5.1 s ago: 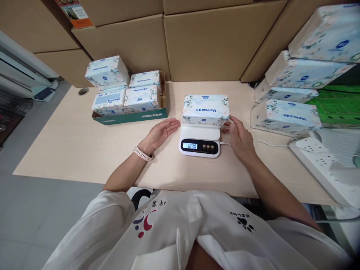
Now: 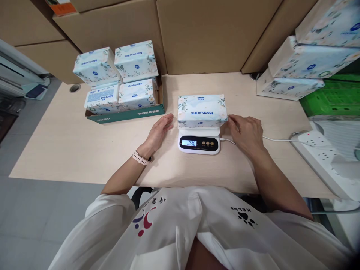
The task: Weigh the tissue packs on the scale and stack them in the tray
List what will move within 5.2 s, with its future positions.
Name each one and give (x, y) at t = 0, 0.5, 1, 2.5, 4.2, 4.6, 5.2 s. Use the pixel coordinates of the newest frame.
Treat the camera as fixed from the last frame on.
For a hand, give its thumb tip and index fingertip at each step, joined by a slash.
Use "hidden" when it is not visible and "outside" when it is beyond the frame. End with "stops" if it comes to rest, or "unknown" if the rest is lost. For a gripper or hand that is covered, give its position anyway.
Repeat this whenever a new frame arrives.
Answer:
white floral tissue pack: (335, 22) (335, 22) (335, 22) (335, 22) (335, 22) outside (202, 111)
left hand: (168, 116)/(175, 114) (168, 116)/(174, 115) (168, 116)/(174, 115) (164, 115)/(173, 107) outside outside (183, 125)/(189, 109)
right hand: (230, 121)/(226, 119) (229, 122)/(225, 119) (228, 122)/(226, 119) (240, 112)/(232, 104) unknown

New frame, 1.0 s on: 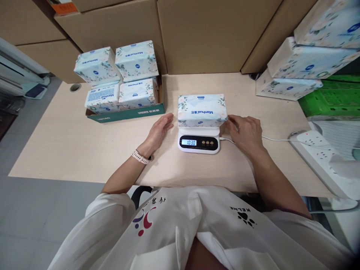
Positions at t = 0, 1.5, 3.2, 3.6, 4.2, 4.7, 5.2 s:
white floral tissue pack: (334, 22) (334, 22) (334, 22) (353, 1) (201, 110) stops
left hand: (168, 116)/(174, 114) (165, 115)/(173, 106) outside/(292, 0) outside (183, 124)/(189, 108) (163, 115)/(172, 113) (163, 116)/(171, 115)
right hand: (228, 122)/(225, 119) (239, 111)/(232, 104) unknown

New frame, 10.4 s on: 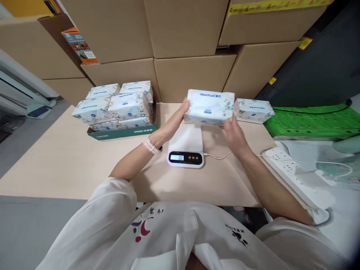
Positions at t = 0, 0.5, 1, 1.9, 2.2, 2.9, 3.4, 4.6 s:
white floral tissue pack: (209, 107) (188, 132) (190, 132) (190, 132) (190, 132) (190, 132) (190, 132) (185, 130)
right hand: (227, 119)/(224, 106) (204, 138)/(195, 133) (213, 137)/(213, 130) (211, 138)/(209, 133) (211, 138)/(205, 138) (211, 139)/(206, 148) (210, 140)/(205, 146) (200, 146)/(203, 126)

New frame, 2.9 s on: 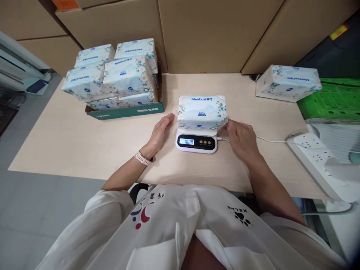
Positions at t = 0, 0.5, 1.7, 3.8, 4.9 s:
white floral tissue pack: (202, 112) (202, 112) (198, 109) (124, 31) (124, 31)
white floral tissue pack: (288, 83) (288, 83) (288, 83) (232, 69) (199, 109)
left hand: (169, 116)/(175, 114) (169, 116)/(174, 114) (174, 123)/(183, 107) unknown
right hand: (230, 122)/(219, 130) (228, 122)/(218, 128) (215, 129)/(222, 104) (278, 68)/(256, 57) (233, 117)/(239, 107)

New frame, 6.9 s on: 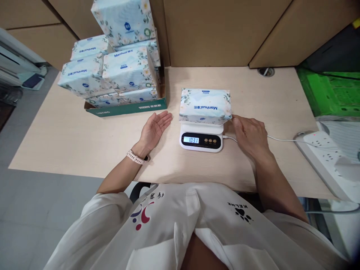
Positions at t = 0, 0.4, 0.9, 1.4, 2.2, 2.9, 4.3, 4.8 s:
white floral tissue pack: (82, 76) (82, 76) (82, 76) (82, 76) (93, 84) outside (205, 108) (205, 108)
white floral tissue pack: (205, 105) (205, 105) (205, 105) (153, 46) (109, 38) stops
left hand: (156, 111)/(168, 112) (156, 111)/(169, 112) (166, 114)/(173, 104) (129, 83)/(126, 45) (70, 73)/(84, 79) outside (164, 111)/(173, 106) (164, 110)/(175, 107)
right hand: (235, 119)/(228, 120) (232, 122)/(227, 119) (228, 121)/(228, 103) (175, 82)/(185, 35) (110, 98)/(106, 87) (74, 166)/(51, 126) (248, 113)/(231, 106) (249, 113)/(229, 107)

